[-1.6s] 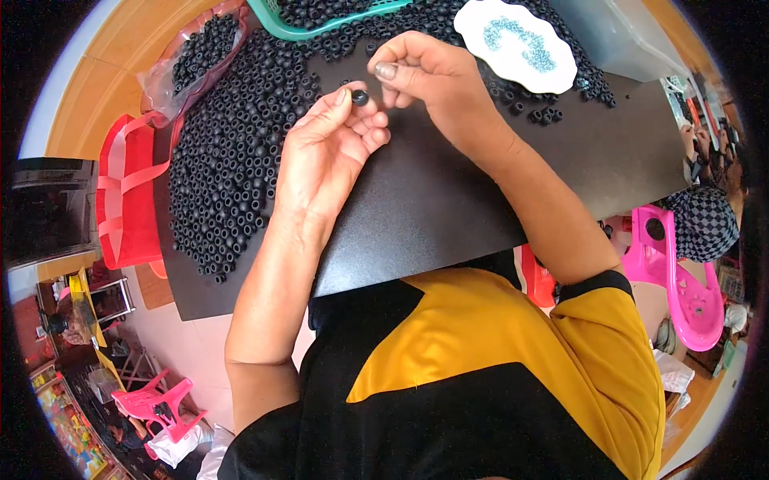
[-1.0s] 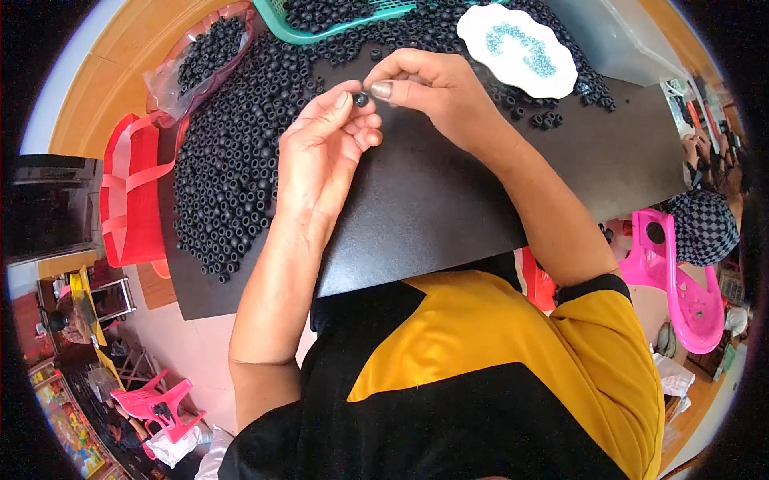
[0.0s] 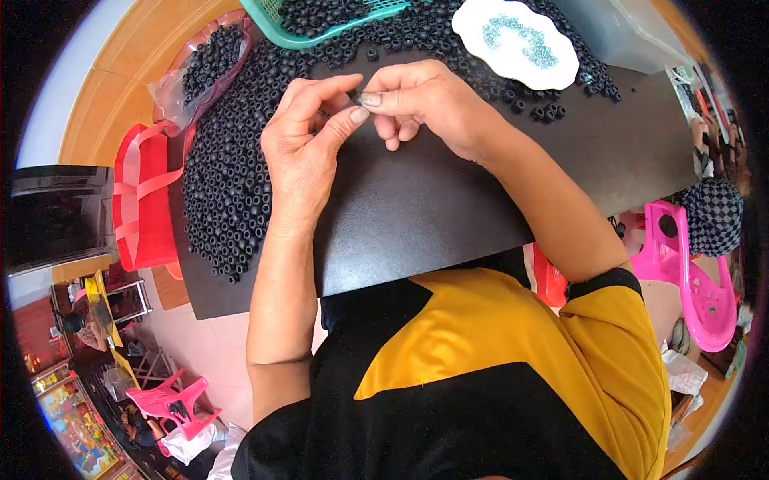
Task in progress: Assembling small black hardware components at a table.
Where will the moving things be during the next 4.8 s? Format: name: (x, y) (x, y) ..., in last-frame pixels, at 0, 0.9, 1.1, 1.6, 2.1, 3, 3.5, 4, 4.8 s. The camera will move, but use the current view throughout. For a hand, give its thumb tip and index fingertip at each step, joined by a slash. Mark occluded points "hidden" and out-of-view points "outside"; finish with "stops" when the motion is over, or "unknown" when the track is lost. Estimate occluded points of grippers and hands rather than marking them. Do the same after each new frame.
black plastic bead-shaped cap: (356, 96) (350, 97) (352, 98) (354, 99) (351, 99) (348, 90) (375, 82) (357, 101) (357, 99)
left hand: (361, 111)/(356, 88) (352, 105)/(344, 84) (356, 107)/(346, 87) (362, 109)/(349, 90) (364, 111)/(352, 89) (357, 101)/(348, 77) (348, 96)/(348, 78) (359, 105)/(350, 92) (344, 99)/(351, 89)
right hand: (369, 97)/(368, 115) (368, 97)/(354, 94) (368, 98)/(355, 94) (372, 96)/(360, 95) (374, 93)/(375, 90) (371, 92)/(368, 92) (365, 95)/(354, 99) (373, 112)/(375, 103) (374, 104)/(371, 89)

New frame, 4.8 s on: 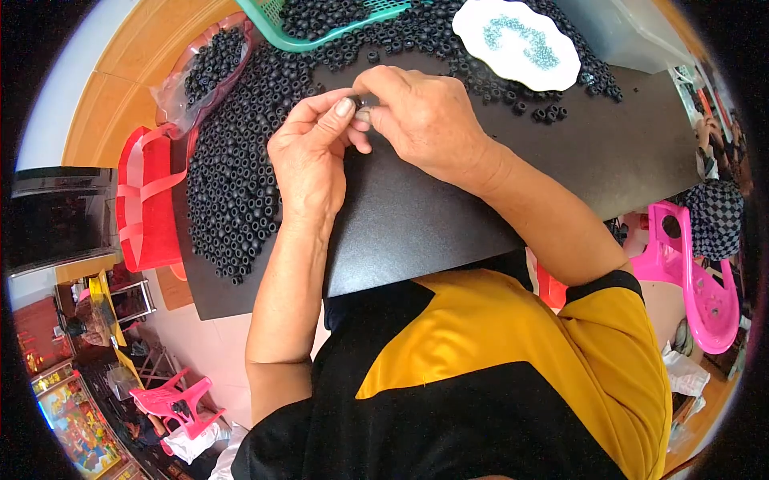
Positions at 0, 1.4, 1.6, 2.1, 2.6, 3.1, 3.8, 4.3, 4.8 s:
black plastic bead-shaped cap: (358, 102) (359, 104) (358, 107) (360, 114) (353, 115) (353, 111) (360, 118) (369, 136) (368, 120)
left hand: (345, 102)/(352, 92) (363, 112)/(357, 95) (366, 115)/(358, 95) (373, 125)/(361, 104) (362, 126)/(350, 107) (362, 122)/(347, 107) (371, 128)/(358, 109) (370, 136)/(359, 132) (377, 137)/(366, 109)
right hand: (375, 107)/(371, 92) (376, 103)/(377, 114) (377, 101)/(377, 115) (375, 104)/(377, 120) (372, 109)/(366, 117) (377, 116)/(359, 98) (382, 123)/(377, 111) (383, 142)/(391, 136) (387, 120)/(391, 119)

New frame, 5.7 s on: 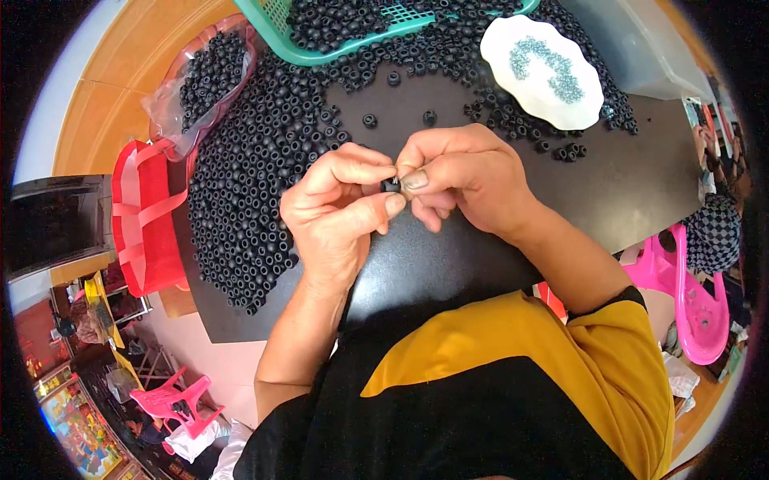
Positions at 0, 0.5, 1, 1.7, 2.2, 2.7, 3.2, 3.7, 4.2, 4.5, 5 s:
black plastic bead-shaped cap: (390, 185) (387, 165) (387, 165) (390, 164) (381, 166) (379, 163) (387, 172) (391, 165) (388, 168) (382, 167) (389, 185)
left hand: (399, 201)/(386, 173) (392, 180)/(381, 153) (385, 177)/(379, 152) (384, 175)/(381, 151) (374, 166)/(376, 151) (363, 162)/(366, 146) (371, 169)/(371, 143) (409, 178)/(398, 150) (405, 180)/(392, 154) (403, 178)/(389, 154) (411, 199)/(397, 175)
right hand: (419, 175)/(412, 191) (412, 172)/(410, 165) (418, 175)/(412, 160) (410, 172)/(416, 162) (407, 157)/(409, 169) (404, 165)/(393, 148) (406, 176)/(407, 162) (412, 161)/(410, 167) (409, 160)/(410, 174) (396, 164)/(405, 175) (407, 179)/(429, 201)

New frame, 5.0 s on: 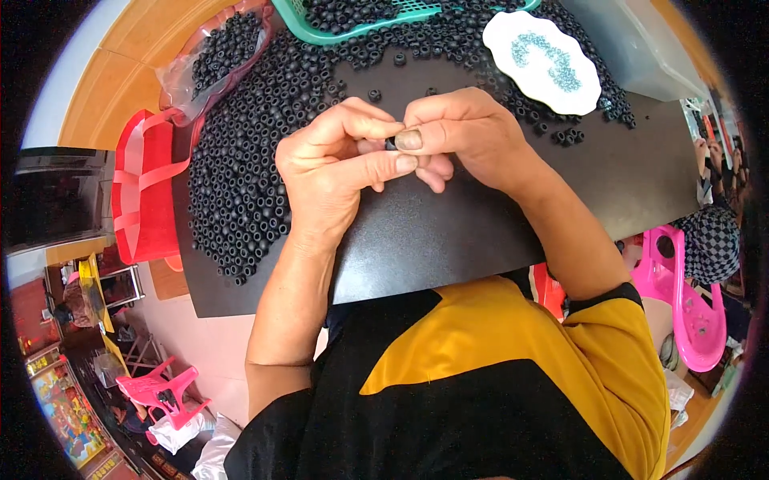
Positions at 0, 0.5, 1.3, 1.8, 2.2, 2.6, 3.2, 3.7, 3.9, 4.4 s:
black plastic bead-shaped cap: (390, 143) (386, 146) (391, 128) (383, 121) (389, 122) (382, 129) (312, 113) (367, 101) (368, 102) (384, 111)
left hand: (411, 158)/(399, 132) (397, 165)/(384, 138) (404, 140)/(384, 113) (376, 126)/(368, 107) (377, 117)/(378, 103) (370, 125)/(368, 122) (316, 116)/(312, 115) (349, 100)/(371, 84) (350, 100)/(371, 90) (366, 108)/(376, 100)
right hand: (408, 138)/(429, 163) (404, 145)/(423, 171) (417, 129)/(415, 127) (408, 127)/(396, 104) (413, 129)/(397, 107) (408, 135)/(396, 118) (432, 92)/(429, 82) (412, 95)/(405, 86) (408, 102)/(405, 93) (405, 107)/(409, 100)

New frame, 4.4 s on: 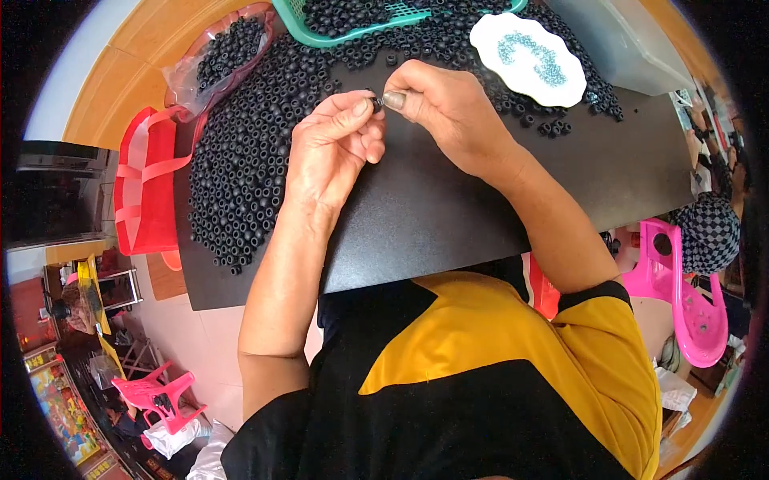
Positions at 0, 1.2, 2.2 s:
black plastic bead-shaped cap: (375, 104) (372, 103) (357, 92)
left hand: (358, 101)/(368, 95) (349, 96)/(366, 97) (338, 92)/(354, 84)
right hand: (394, 98)/(398, 94) (393, 108)/(394, 92) (438, 77)/(429, 68)

